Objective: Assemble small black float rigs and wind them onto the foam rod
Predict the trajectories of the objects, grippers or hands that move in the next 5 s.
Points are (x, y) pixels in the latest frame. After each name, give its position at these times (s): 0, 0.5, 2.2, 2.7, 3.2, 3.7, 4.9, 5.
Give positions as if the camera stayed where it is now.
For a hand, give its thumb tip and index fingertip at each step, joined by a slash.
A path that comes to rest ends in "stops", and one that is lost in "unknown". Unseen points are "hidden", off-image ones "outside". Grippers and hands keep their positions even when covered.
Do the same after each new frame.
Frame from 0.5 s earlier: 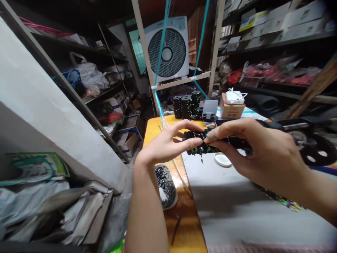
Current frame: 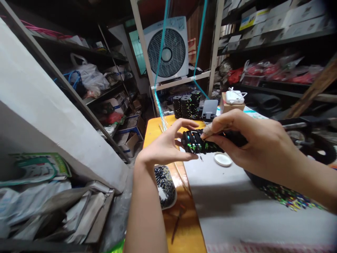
rod of black foam spools: (221, 139) (219, 141) (229, 138) (227, 136) stops
left hand: (202, 162)/(198, 132) (203, 162)/(196, 135) (199, 153)/(193, 135) (203, 155)/(193, 132) (204, 154)/(199, 135) (201, 154)/(196, 127) (201, 160)/(195, 134) (197, 158)/(195, 135)

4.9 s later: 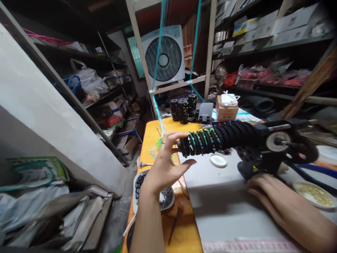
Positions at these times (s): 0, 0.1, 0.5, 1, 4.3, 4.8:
rod of black foam spools: (217, 138) (217, 138) (215, 137) (209, 140) (216, 140) (216, 140)
wooden skewer with green line loops: (161, 143) (161, 143) (161, 143) (161, 143) (170, 155) (178, 157)
left hand: (195, 161)/(189, 136) (192, 159)/(190, 137) (195, 153)/(186, 134) (196, 153)/(185, 134) outside/(150, 247) (150, 212)/(159, 209)
right hand: (252, 188)/(248, 192) (250, 192)/(247, 197) (253, 193)/(242, 196) (198, 128)/(198, 127) (173, 182)/(173, 173) (179, 167)/(180, 168)

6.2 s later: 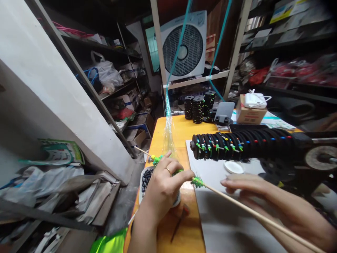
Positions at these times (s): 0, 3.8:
bunch of green cord connectors: (198, 182) (216, 194)
left hand: (182, 173)/(194, 177) (194, 187)/(204, 187)
right hand: (241, 202)/(230, 188) (210, 206)/(215, 183)

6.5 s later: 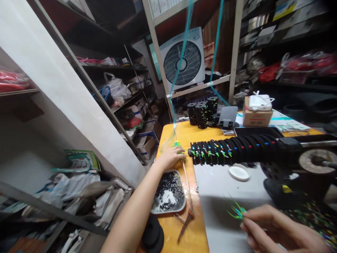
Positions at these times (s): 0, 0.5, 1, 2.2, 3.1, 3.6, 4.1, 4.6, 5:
bunch of green cord connectors: hidden hidden hidden hidden hidden outside outside (274, 232) (247, 211)
green cord loop connector: hidden hidden hidden hidden hidden hidden hidden (323, 234) (277, 144)
left hand: (185, 161)/(187, 156) (201, 175)/(210, 175) (208, 201)/(204, 198) unknown

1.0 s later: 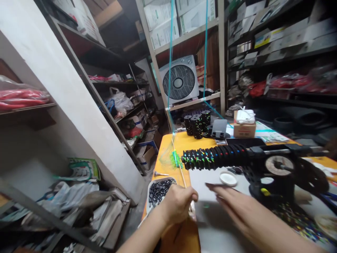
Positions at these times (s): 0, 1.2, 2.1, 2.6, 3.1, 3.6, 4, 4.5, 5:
bunch of green cord connectors: hidden hidden hidden outside (261, 242) (251, 226) (230, 209) (224, 196) (214, 194)
green cord loop connector: hidden hidden hidden hidden hidden (274, 218) (246, 152) (247, 157) (247, 157)
green cord loop connector: hidden hidden hidden hidden hidden hidden hidden (235, 202) (245, 186)

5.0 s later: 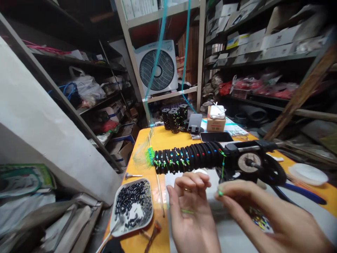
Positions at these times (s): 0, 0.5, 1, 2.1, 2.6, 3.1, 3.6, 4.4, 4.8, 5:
bunch of green cord connectors: (187, 212) (183, 205) (181, 207) (192, 249) (201, 229) (189, 226) (187, 234) (178, 236) (168, 226) (166, 234)
green cord loop connector: (220, 193) (222, 156) (216, 153) (218, 156) stops
green cord loop connector: hidden hidden hidden hidden hidden (207, 214) (210, 153) (212, 158) stops
green cord loop connector: hidden hidden hidden hidden hidden hidden hidden hidden (209, 211) (208, 166)
left hand: (169, 184)/(188, 192) (171, 184)/(200, 192) (170, 184)/(200, 193) (193, 214)/(220, 193) (184, 200)/(211, 191) (189, 200)/(199, 177) (166, 199)/(186, 187) (175, 203)/(199, 186) (173, 198)/(191, 185) (171, 198)/(191, 185)
right hand: (223, 197)/(221, 195) (227, 165)/(228, 164) (223, 165)/(225, 163) unknown

